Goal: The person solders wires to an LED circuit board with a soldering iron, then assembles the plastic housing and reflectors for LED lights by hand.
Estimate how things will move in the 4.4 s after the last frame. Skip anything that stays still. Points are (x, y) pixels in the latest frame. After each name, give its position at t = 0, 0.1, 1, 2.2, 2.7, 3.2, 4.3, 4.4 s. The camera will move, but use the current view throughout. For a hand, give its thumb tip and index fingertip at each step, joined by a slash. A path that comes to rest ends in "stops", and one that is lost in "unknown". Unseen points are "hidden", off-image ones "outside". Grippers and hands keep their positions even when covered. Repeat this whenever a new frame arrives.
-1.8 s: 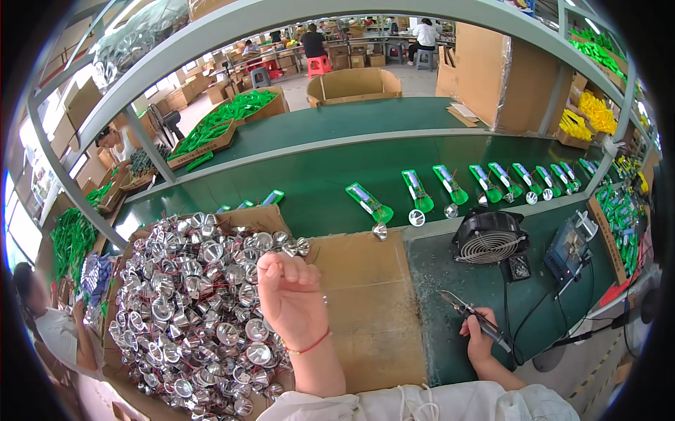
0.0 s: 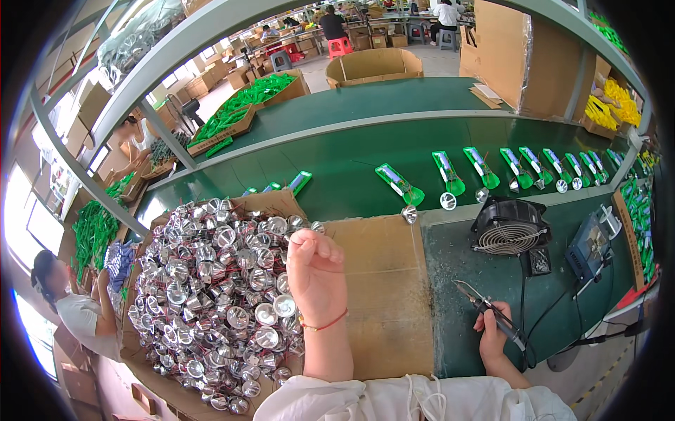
soldering iron: (498, 318) (498, 317) (497, 316) (490, 329) (490, 319) (495, 318) (463, 340) (461, 340)
green housing with battery: (297, 185) (297, 185) (297, 185) (310, 178) (399, 300) stops
silver reflector with wires: hidden hidden hidden hidden hidden (294, 230) (370, 342) (370, 342)
right hand: (489, 309)/(489, 306) (488, 309)/(488, 306) (490, 310)/(490, 308) (481, 327)/(486, 318) (483, 313)/(482, 310) (486, 310)/(485, 306) (442, 338)/(448, 333) (442, 337)/(448, 332)

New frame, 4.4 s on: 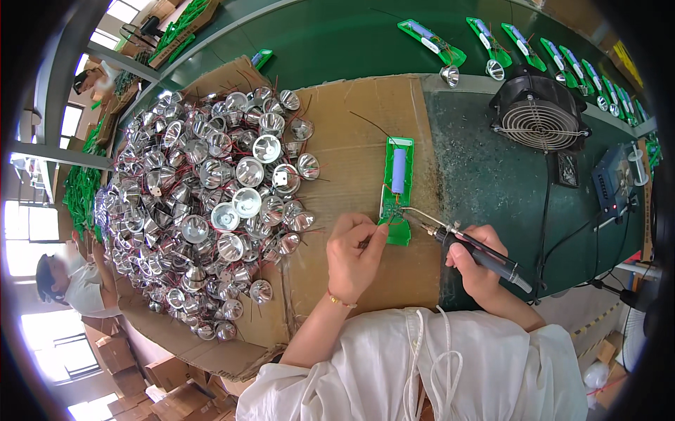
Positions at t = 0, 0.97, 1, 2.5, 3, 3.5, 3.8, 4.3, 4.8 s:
soldering iron: (477, 253) (487, 256) (488, 257) (484, 249) (504, 247) (507, 247) (504, 246) (500, 246) (506, 242)
green housing with battery: (397, 191) (397, 191) (397, 191) (397, 191) (397, 191) (395, 183) (374, 72) (385, 27) (385, 27)
green housing with battery: (260, 60) (260, 60) (260, 60) (260, 60) (260, 60) (260, 60) (260, 60) (260, 60) (348, 91)
silver reflector with wires: (361, 243) (365, 241) (365, 242) (367, 236) hidden hidden hidden (380, 60) (380, 60)
left hand: (383, 226)/(378, 228) (386, 227)/(381, 231) (386, 227)/(381, 231) (383, 221)/(380, 226) (385, 217)/(369, 220) (393, 210)/(367, 222) (376, 88)/(348, 102) (320, 23)/(301, 13) (365, 72)/(352, 40)
right hand: (452, 245)/(460, 239) (469, 246)/(475, 239) (468, 245)/(475, 239) (467, 237)/(472, 232) (490, 235)/(493, 231) (492, 234)/(494, 231) (482, 234)/(487, 232) (486, 241)/(492, 238) (487, 228)/(491, 226)

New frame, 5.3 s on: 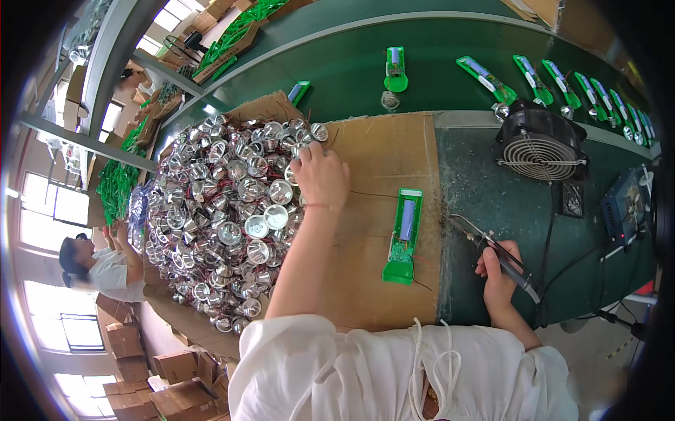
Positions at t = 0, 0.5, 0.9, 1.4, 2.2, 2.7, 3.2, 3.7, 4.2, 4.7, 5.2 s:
soldering iron: (502, 260) (491, 277) (472, 298) (469, 298) (476, 298) (469, 290) (484, 288) (502, 267) (499, 277) (503, 261) (502, 273)
green housing with battery: (404, 236) (404, 236) (404, 236) (404, 236) (404, 236) (404, 236) (404, 236) (395, 102) (402, 83) stops
green housing with battery: (297, 94) (297, 94) (297, 94) (297, 94) (297, 94) (297, 94) (297, 94) (297, 94) (313, 97) (400, 222) (404, 233)
silver reflector with wires: (304, 154) (345, 279) (380, 300) (382, 300) (379, 300) (382, 298) (382, 298) (395, 146) (387, 110) stops
silver reflector with wires: hidden hidden (318, 196) (318, 196) (318, 196) (318, 196) (318, 196) (318, 196) (318, 196) (318, 196) (334, 209)
left hand: (335, 160)/(328, 159) (355, 234)/(358, 229) (396, 265)/(392, 264) (397, 263)/(393, 265) (394, 268)/(389, 268) (398, 262)/(391, 267) (396, 261)/(390, 265) (384, 122)/(380, 127) (322, 91)/(313, 80) (413, 212)/(393, 185) (350, 195)/(348, 195)
right hand: (488, 248)/(490, 247) (475, 270)/(483, 262) (452, 293)/(460, 285) (451, 292)/(458, 287) (458, 290)/(465, 283) (448, 282)/(454, 278) (468, 278)/(473, 273) (484, 256)/(490, 252) (481, 269)/(490, 265) (487, 251)/(490, 248) (488, 257)/(492, 253)

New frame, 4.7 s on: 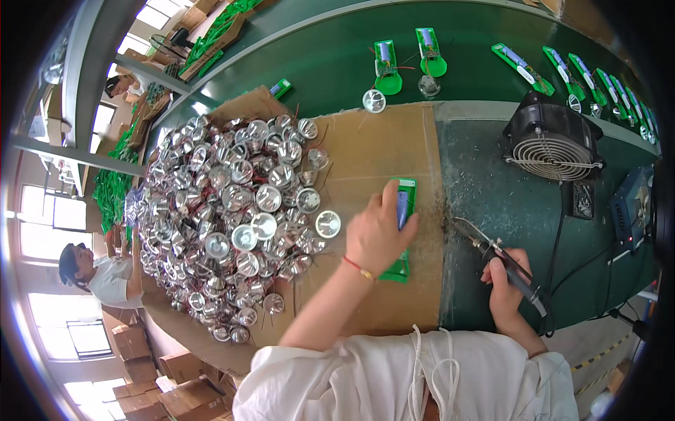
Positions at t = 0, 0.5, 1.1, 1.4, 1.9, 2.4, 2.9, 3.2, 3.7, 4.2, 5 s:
soldering iron: (510, 269) (510, 283) (475, 303) (471, 300) (480, 306) (471, 301) (483, 305) (481, 307) (478, 308) (485, 306) (527, 257)
green housing with battery: (400, 229) (403, 244) stops
silver reflector with wires: (307, 200) (328, 215) hidden hidden hidden hidden hidden hidden (388, 305) (389, 305) (399, 302)
left hand: (414, 216)/(392, 186) (345, 199)/(343, 198) (389, 267)/(385, 271) (389, 264)/(385, 268) (389, 264)/(384, 268) (389, 265)/(386, 269) (389, 265)/(385, 269) (389, 265)/(386, 269) (398, 270)/(393, 271) (397, 268)/(393, 270) (403, 264)/(393, 265)
right hand: (494, 258)/(498, 255) (495, 266)/(499, 261) (452, 294)/(461, 288) (448, 291)/(456, 286) (461, 292)/(467, 285) (451, 290)/(458, 284) (464, 293)/(471, 287) (463, 296)/(470, 290) (456, 299)/(463, 292) (467, 294)/(473, 286) (519, 240)/(513, 244)

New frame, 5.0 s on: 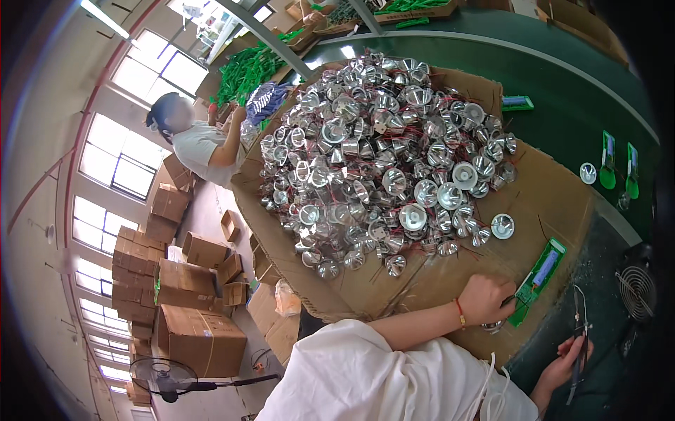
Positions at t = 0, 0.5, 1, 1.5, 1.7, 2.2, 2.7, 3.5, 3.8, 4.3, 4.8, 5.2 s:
soldering iron: (579, 353) (580, 351) (579, 352) (579, 351) (578, 351) (577, 349) (577, 351) (568, 351) (564, 354) (563, 355) (566, 352) (570, 352)
green housing with battery: (536, 282) (536, 282) (536, 282) (536, 282) (536, 282) (536, 282) (536, 282) (605, 168) (602, 146) (610, 155) stops
green housing with battery: (514, 103) (514, 103) (514, 103) (514, 103) (514, 103) (514, 103) (514, 103) (514, 103) (514, 103) (514, 103) (548, 127) (531, 275)
silver reflector with wires: (491, 326) (494, 327) (494, 326) (494, 327) (493, 327) (494, 327) (494, 326) (591, 211) (592, 179) (605, 182) stops
left hand: (510, 298)/(503, 294) (514, 301)/(507, 295) (513, 300)/(506, 295) (513, 299)/(506, 295) (513, 299)/(506, 295) (512, 298)/(505, 295) (511, 297)/(504, 294) (583, 177)/(573, 179) (581, 152)/(574, 153) (558, 113)/(556, 92) (553, 132)/(547, 103) (531, 263)/(527, 225)
right hand: (584, 335)/(577, 336) (583, 338)/(579, 336) (581, 337)/(581, 333) (582, 338)/(579, 334) (581, 338)/(578, 335) (580, 338)/(579, 332) (579, 338)/(578, 334) (570, 340)/(570, 339) (567, 341)/(565, 340) (565, 345)/(563, 345) (566, 340)/(566, 339) (571, 334)/(572, 332)

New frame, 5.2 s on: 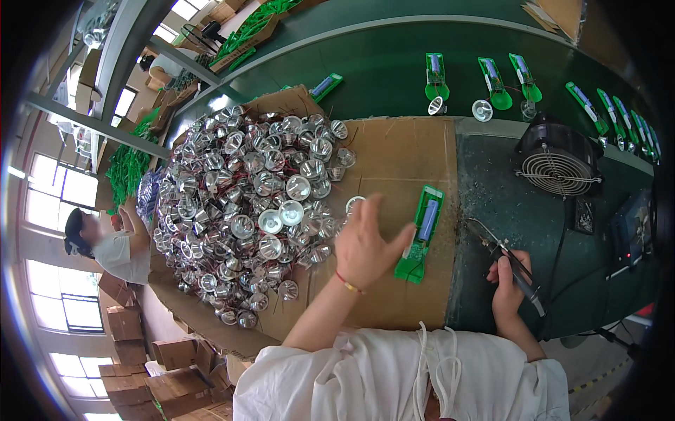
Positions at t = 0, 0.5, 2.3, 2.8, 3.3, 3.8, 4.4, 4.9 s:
soldering iron: (515, 270) (517, 272) (475, 300) (485, 299) (514, 280) (511, 287) (510, 286) (511, 273)
green housing with battery: (420, 235) (420, 235) (420, 235) (420, 235) (416, 232) (412, 82) (419, 75) (419, 75)
green housing with battery: (324, 87) (324, 87) (324, 87) (324, 87) (324, 87) (324, 87) (362, 88) (415, 241)
silver reflector with wires: (355, 206) (368, 207) (387, 295) (388, 294) (389, 295) (416, 114) (418, 107) (418, 107)
left hand: (406, 225)/(380, 195) (366, 189)/(363, 188) (405, 260)/(398, 261) (406, 258)/(398, 260) (397, 259)/(391, 263) (401, 93)/(393, 92) (365, 91)/(357, 75) (415, 247)/(394, 213)
right hand: (503, 256)/(503, 253) (505, 256)/(506, 253) (458, 288)/(464, 285) (469, 285)/(475, 281) (504, 266)/(505, 266) (492, 271)/(498, 269) (495, 273)/(500, 272) (499, 259)/(500, 257)

